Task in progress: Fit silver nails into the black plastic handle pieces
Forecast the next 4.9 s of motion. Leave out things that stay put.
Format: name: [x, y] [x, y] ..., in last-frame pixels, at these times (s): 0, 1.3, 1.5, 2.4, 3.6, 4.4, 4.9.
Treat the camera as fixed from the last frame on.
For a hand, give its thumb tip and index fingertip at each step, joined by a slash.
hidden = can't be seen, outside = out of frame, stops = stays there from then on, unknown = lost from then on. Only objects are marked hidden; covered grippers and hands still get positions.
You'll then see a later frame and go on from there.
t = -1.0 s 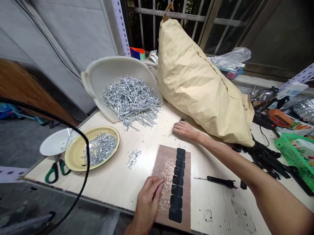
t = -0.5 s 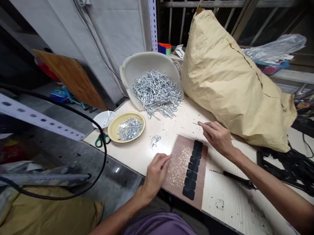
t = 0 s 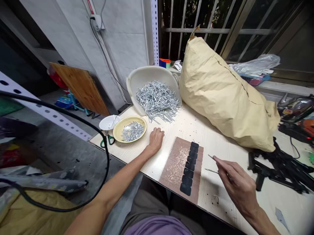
black plastic handle piece with silver nail: [227, 172] [196, 164] [198, 167] [201, 166] [209, 171] [205, 168] [207, 171]
left hand: [163, 135]/[164, 137] [177, 150]/[177, 150] [177, 152]/[177, 152] [184, 150]/[184, 152] [190, 153]/[188, 154] stops
right hand: [220, 169]/[215, 158] [186, 158]/[184, 155] [187, 160]/[186, 160] [191, 159]/[188, 157] [195, 160]/[192, 156] [195, 160]/[191, 162] [196, 160]/[193, 161]

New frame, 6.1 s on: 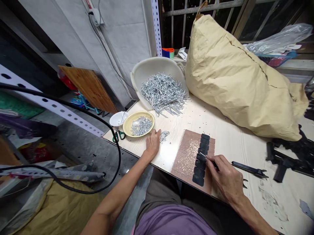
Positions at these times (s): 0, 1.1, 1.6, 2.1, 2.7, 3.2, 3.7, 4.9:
black plastic handle piece with silver nail: [219, 169] [208, 157] [210, 160] [209, 158] [208, 157] [208, 154] [208, 152] [213, 163]
left hand: [159, 134]/[160, 134] [187, 142]/[187, 143] [191, 144]/[189, 145] [193, 144]/[192, 145] [193, 144]/[192, 145] [192, 142]/[191, 143] [192, 140]/[191, 141] [197, 144]/[195, 148]
right hand: [209, 161]/[208, 159] [195, 149]/[192, 146] [197, 150]/[195, 152] [200, 150]/[197, 153] [198, 150]/[196, 156] [196, 148]/[195, 151] [198, 146]/[196, 150] [205, 157]/[203, 152]

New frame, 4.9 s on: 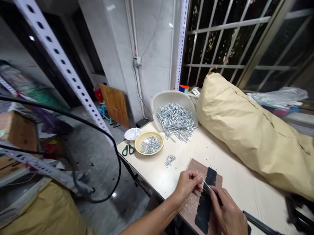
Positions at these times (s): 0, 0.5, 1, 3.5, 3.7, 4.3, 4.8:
black plastic handle piece with silver nail: [220, 203] [213, 203] outside outside outside outside outside
left hand: [204, 175]/[201, 180] [204, 187]/[204, 193] [225, 228]/[220, 222] outside outside outside [222, 225]/[220, 221]

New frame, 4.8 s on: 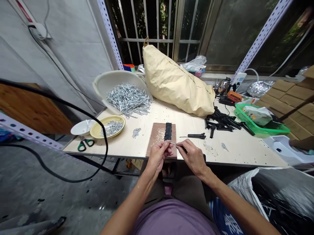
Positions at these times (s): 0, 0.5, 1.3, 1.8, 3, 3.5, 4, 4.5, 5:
black plastic handle piece with silver nail: [185, 150] [188, 149] [191, 142] [188, 142] [187, 151] [189, 152] [189, 149] [187, 152] [184, 155]
left hand: [171, 142]/[171, 143] [175, 140]/[175, 143] [166, 134]/[165, 135] [169, 134]/[170, 137] [172, 146]/[170, 146] [172, 147]/[171, 147] [172, 144]/[171, 146] [170, 146]/[168, 149] [166, 148]/[165, 149]
right hand: [178, 147]/[177, 147] [181, 147]/[179, 146] [182, 139]/[180, 139] [178, 140]/[176, 139] [178, 150]/[176, 148] [178, 151]/[177, 150] [179, 148]/[177, 147] [177, 151]/[175, 149] [174, 153]/[171, 150]

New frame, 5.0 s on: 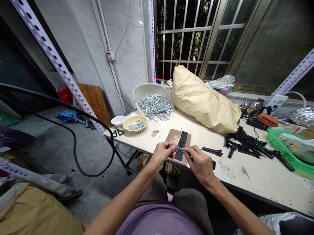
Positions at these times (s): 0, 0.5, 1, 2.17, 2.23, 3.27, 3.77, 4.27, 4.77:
black plastic handle piece with silver nail: [194, 157] [199, 157] [193, 146] [192, 146] [192, 145] [188, 137] [188, 139] [191, 141] [195, 142]
left hand: [179, 145]/[178, 148] [184, 144]/[183, 148] [181, 135]/[181, 141] [183, 137]/[180, 138] [183, 136]/[180, 138] unknown
right hand: [186, 152]/[184, 150] [191, 152]/[189, 150] [187, 142]/[185, 142] [187, 145]/[185, 139] [188, 146]/[186, 138] [189, 131]/[184, 133] [189, 141]/[184, 135] [188, 137]/[187, 138] [190, 138]/[189, 139]

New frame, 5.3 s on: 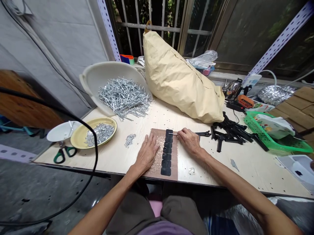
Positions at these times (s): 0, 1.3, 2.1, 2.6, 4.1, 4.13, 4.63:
black plastic handle piece with silver nail: [186, 137] [183, 153] [186, 137] [183, 151] [204, 139] [204, 138] [199, 135]
right hand: [179, 135]/[180, 136] [176, 145]/[177, 147] [177, 144]/[179, 147] [176, 145]/[178, 148] [197, 136]/[197, 137] [197, 135]/[197, 137] [197, 130]/[198, 134]

